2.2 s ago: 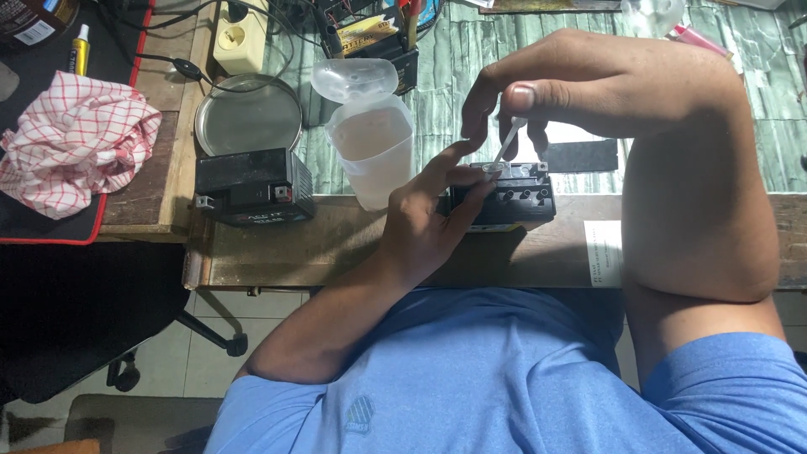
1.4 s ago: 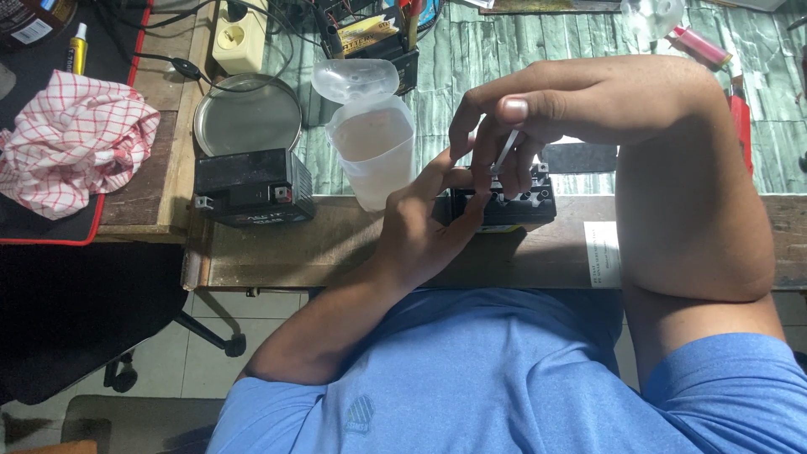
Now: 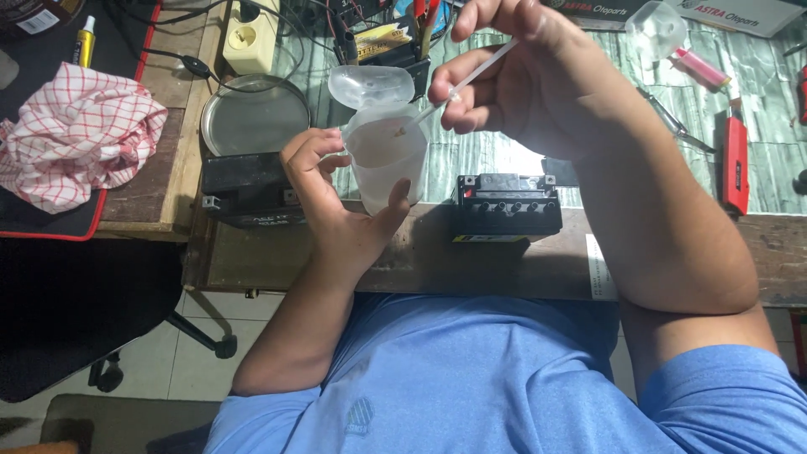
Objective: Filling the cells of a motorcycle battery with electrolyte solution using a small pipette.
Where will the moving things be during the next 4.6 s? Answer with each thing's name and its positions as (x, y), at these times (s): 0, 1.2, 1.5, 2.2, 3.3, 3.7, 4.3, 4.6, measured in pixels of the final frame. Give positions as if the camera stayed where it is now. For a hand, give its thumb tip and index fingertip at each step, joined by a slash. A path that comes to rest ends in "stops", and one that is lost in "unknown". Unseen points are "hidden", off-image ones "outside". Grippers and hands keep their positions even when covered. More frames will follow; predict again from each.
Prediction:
small clear syringe pipette: (456, 90) (435, 108) (433, 109) (540, 161) (496, 191) (493, 194) (500, 186) (499, 190)
left hand: (405, 184)/(339, 147) (406, 183)/(339, 144) (404, 184)/(339, 145) (402, 216)/(351, 193) (462, 236)/(450, 232) (491, 209)/(490, 181) (498, 200)/(493, 180) (499, 197)/(496, 187)
right hand: (527, 21)/(463, 38) (460, 71)/(484, 60) (458, 72)/(488, 60) (596, 119)/(598, 96) (524, 168)/(524, 165) (513, 181)/(516, 178) (508, 187)/(511, 181) (504, 184)/(512, 185)

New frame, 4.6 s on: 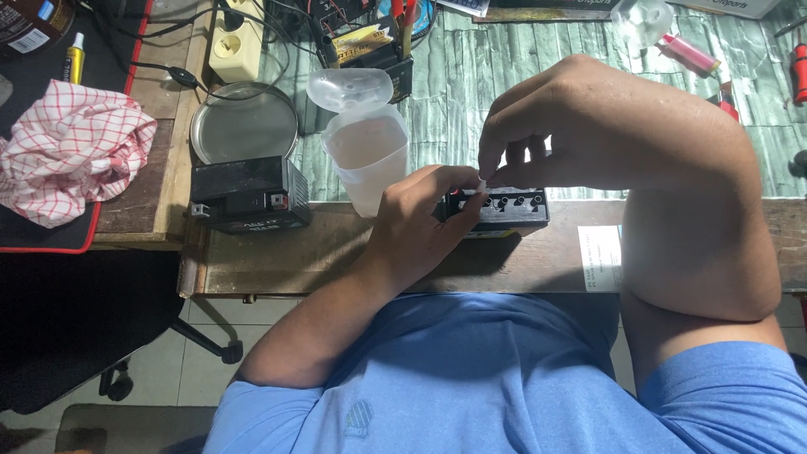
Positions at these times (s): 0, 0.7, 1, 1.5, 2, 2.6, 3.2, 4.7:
left hand: (482, 195)/(479, 184) (479, 188)/(484, 170) (485, 185)/(491, 171) (492, 183)/(492, 179) (488, 184)/(489, 171) (483, 189)/(490, 174) (479, 189)/(486, 178) (481, 194)/(476, 186)

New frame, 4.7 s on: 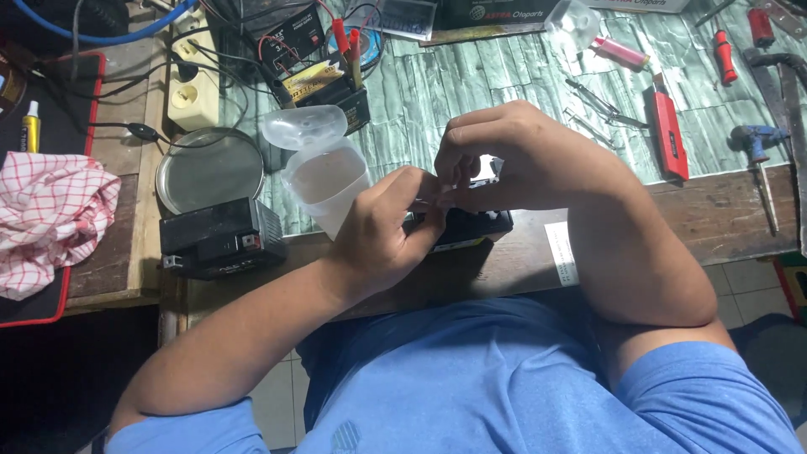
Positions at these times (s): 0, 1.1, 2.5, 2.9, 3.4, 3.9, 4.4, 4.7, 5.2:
small clear syringe pipette: (446, 193) (476, 187) (472, 187) stops
translucent plastic container with flip lid: (330, 188) (330, 188) (330, 188) (330, 188) (334, 183) (333, 181) (361, 165) (392, 148) (423, 132)
left hand: (442, 208)/(437, 201) (470, 199)/(473, 189) (463, 202)/(472, 184) (469, 197)/(476, 181) stops
right hand: (444, 200)/(449, 187) (509, 246)/(484, 168) (439, 100)/(392, 78) (400, 184)/(362, 156) (371, 209)/(336, 170) (361, 204)/(349, 167) (374, 183)/(372, 154) (399, 175)/(401, 143) (427, 165)/(430, 127)

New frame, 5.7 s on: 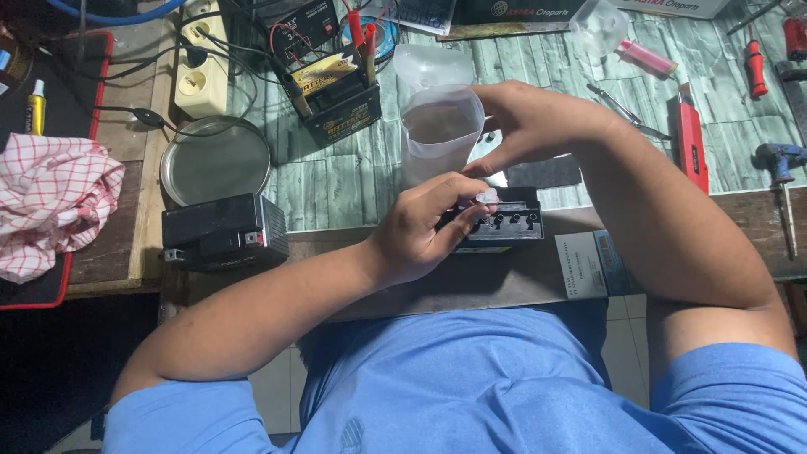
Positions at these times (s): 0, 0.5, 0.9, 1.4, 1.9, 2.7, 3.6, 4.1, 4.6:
right hand: (468, 175)/(438, 128) (530, 174)/(523, 165) (487, 202)/(492, 204) (503, 176)/(511, 186) (500, 165)/(520, 168) (509, 179)/(523, 159) (502, 168)/(505, 159) (494, 167)/(499, 161) (511, 205)/(486, 140)

